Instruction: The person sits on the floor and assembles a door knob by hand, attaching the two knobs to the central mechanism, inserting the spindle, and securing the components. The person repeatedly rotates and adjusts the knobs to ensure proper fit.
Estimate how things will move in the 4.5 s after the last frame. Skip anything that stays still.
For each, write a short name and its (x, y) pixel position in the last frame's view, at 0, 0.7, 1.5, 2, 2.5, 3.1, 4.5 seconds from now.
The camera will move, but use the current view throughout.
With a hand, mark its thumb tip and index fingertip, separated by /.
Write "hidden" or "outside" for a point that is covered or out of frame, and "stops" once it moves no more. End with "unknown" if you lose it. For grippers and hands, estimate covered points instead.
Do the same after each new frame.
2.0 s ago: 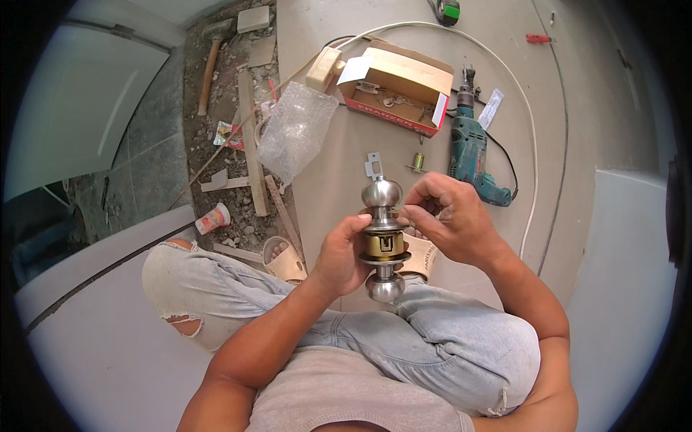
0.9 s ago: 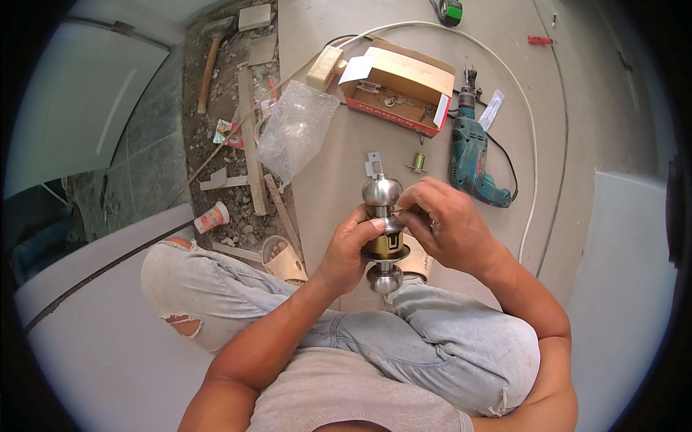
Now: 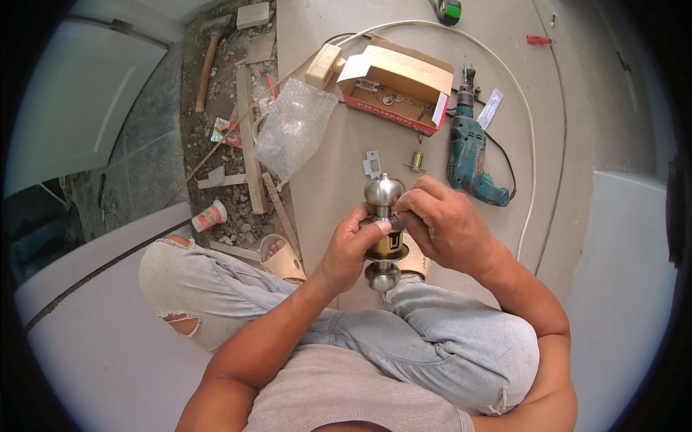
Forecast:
steel and brass door knob assembly: (384, 238) (383, 241) (384, 241) (386, 243) (386, 243) (383, 247) (353, 200)
small metal pin tool: (396, 211) (401, 209) (408, 207) (402, 208) (401, 209) (396, 217) (416, 178)
left hand: (384, 222)/(392, 207) (396, 238)/(390, 209) (391, 240)/(392, 204) (394, 241)/(394, 210) (398, 241)/(397, 210) (399, 248)/(388, 223) (368, 205)/(337, 160)
right hand: (403, 218)/(409, 210) (412, 219)/(408, 208) (417, 214)/(422, 204) (410, 215)/(416, 207) (408, 218)/(415, 208) (402, 224)/(413, 216) (425, 182)/(427, 180)

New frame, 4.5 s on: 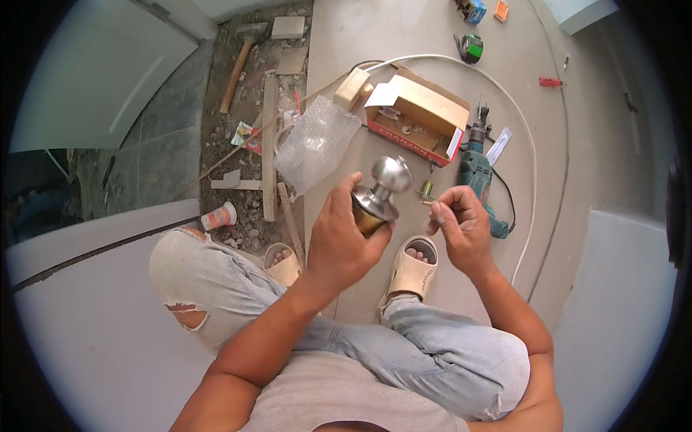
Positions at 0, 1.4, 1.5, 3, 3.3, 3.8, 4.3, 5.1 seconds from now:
steel and brass door knob assembly: (370, 216) (379, 216) (380, 216) (359, 183) (366, 192) (399, 267) (405, 278) (411, 274)
small metal pin tool: (427, 202) (393, 250) (391, 250) hidden hidden (444, 242) (436, 250) (428, 252)
left hand: (382, 222)/(359, 178) (357, 204)/(399, 185) (356, 207)/(399, 185) (348, 185)/(358, 148) (363, 193)/(367, 156) (403, 260)/(406, 237) (413, 272)/(418, 253) (426, 276)/(416, 249)
right hand: (435, 206)/(437, 205) (403, 260)/(413, 253) (401, 259)/(412, 253) (372, 255)/(397, 234) (377, 259)/(392, 259) (455, 245)/(442, 243) (446, 253)/(440, 252) (435, 255)/(435, 252)

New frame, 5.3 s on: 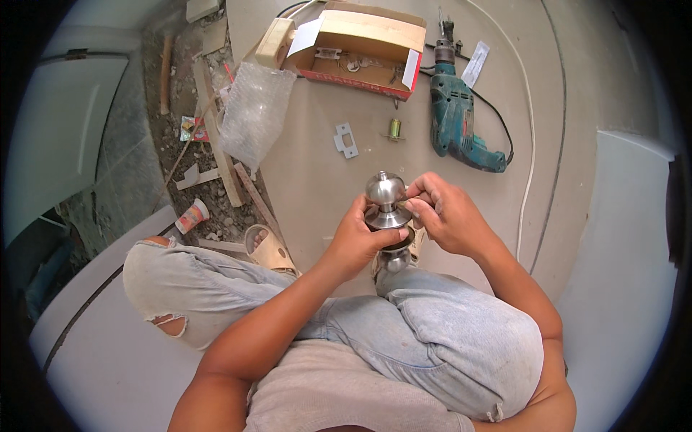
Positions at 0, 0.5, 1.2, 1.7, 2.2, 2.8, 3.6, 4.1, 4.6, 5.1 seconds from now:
steel and brass door knob assembly: (390, 229) (379, 226) (376, 214) (374, 214) (368, 213) (374, 211) (377, 208) (376, 208) (377, 206) (368, 207)
small metal pin tool: (401, 202) (392, 202) (380, 189) hidden hidden hidden (375, 183) (375, 183) (378, 185) (370, 194)
left hand: (406, 229)/(391, 196) (363, 171)/(384, 186) (346, 164)/(365, 177) (346, 167)/(365, 176) (341, 169)/(366, 176) (345, 170)/(363, 174) (348, 163)/(367, 172) (348, 163)/(368, 173) (366, 176)/(369, 170) (359, 211)/(364, 178)
right hand: (410, 203)/(414, 199) (400, 201)/(397, 197) (388, 193)/(394, 190) (379, 192)/(387, 190) (373, 189)/(382, 190) (379, 191)/(388, 189) (382, 188)/(389, 187) (382, 189)/(391, 188) (384, 190)/(393, 187) (378, 197)/(384, 192)

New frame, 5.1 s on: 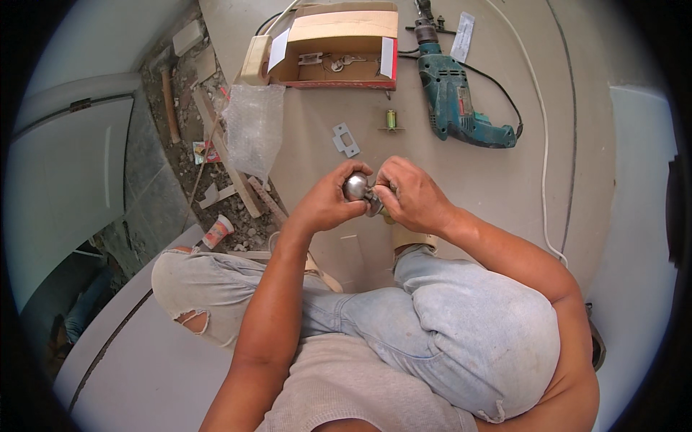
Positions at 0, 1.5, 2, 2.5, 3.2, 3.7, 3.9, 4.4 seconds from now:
steel and brass door knob assembly: (375, 203) (365, 216) (365, 220) (366, 218) (359, 224) (361, 225) (377, 221) (386, 196)
small metal pin tool: (372, 189) hidden hidden hidden hidden hidden hidden (394, 144)
left hand: (366, 208)/(368, 174) (363, 230)/(360, 213) (372, 235)/(361, 212) (365, 237)/(360, 204) (371, 236)/(366, 203) (379, 244)/(367, 206) (381, 240)/(364, 207) (388, 228)/(363, 184)
right hand: (380, 191)/(386, 186) (371, 223)/(369, 214) (376, 227)/(376, 220) (373, 219)/(370, 213) (369, 228)/(360, 218) (367, 232)/(359, 222) (374, 196)/(373, 188) (401, 141)/(406, 149)

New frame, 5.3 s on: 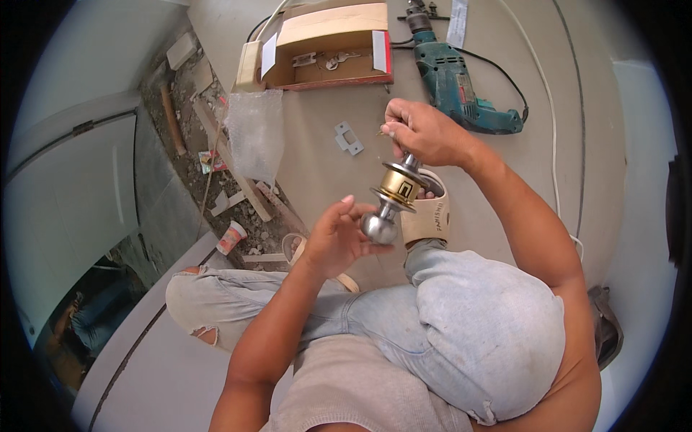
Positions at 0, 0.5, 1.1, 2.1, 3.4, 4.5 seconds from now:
steel and brass door knob assembly: (399, 188) (388, 207) (355, 213) (363, 218) (357, 208) (310, 220)
small metal pin tool: (384, 133) (373, 156) (320, 186) (336, 185) (332, 170) (333, 223)
left hand: (347, 199)/(379, 208) (359, 218)/(389, 229) (336, 237)/(371, 240) (342, 239)/(371, 244) (372, 249)/(341, 233) (310, 245)/(334, 228)
right hand: (387, 127)/(395, 133) (373, 154)/(384, 157) (328, 189)/(334, 179) (338, 181)/(344, 180) (334, 165)/(344, 169) (337, 216)/(347, 220)

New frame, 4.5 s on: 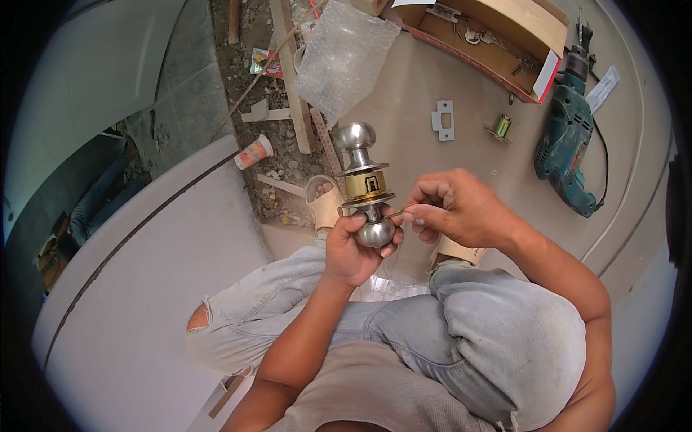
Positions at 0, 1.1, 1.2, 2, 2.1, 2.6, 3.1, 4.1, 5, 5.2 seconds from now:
steel and brass door knob assembly: (365, 186) (373, 196) (373, 196) (378, 197) (377, 194) (381, 189) (384, 186) (379, 183) (380, 187) (382, 191)
left hand: (355, 215)/(387, 206) (365, 226)/(390, 205) (366, 227)/(390, 206) (381, 219)/(395, 210) (381, 218)/(394, 209) (381, 213)/(395, 207) (381, 212)/(381, 195) (362, 186)/(383, 186) (368, 193)/(384, 188) (370, 195)/(387, 193)
right hand: (407, 210)/(414, 218) (403, 220)/(414, 222) (403, 221)/(415, 223) (402, 221)/(408, 215) (402, 220)/(406, 213) (401, 218)/(409, 209) (400, 215)/(408, 208) (399, 217)/(404, 209) (402, 225)/(405, 218) (405, 229)/(405, 223)

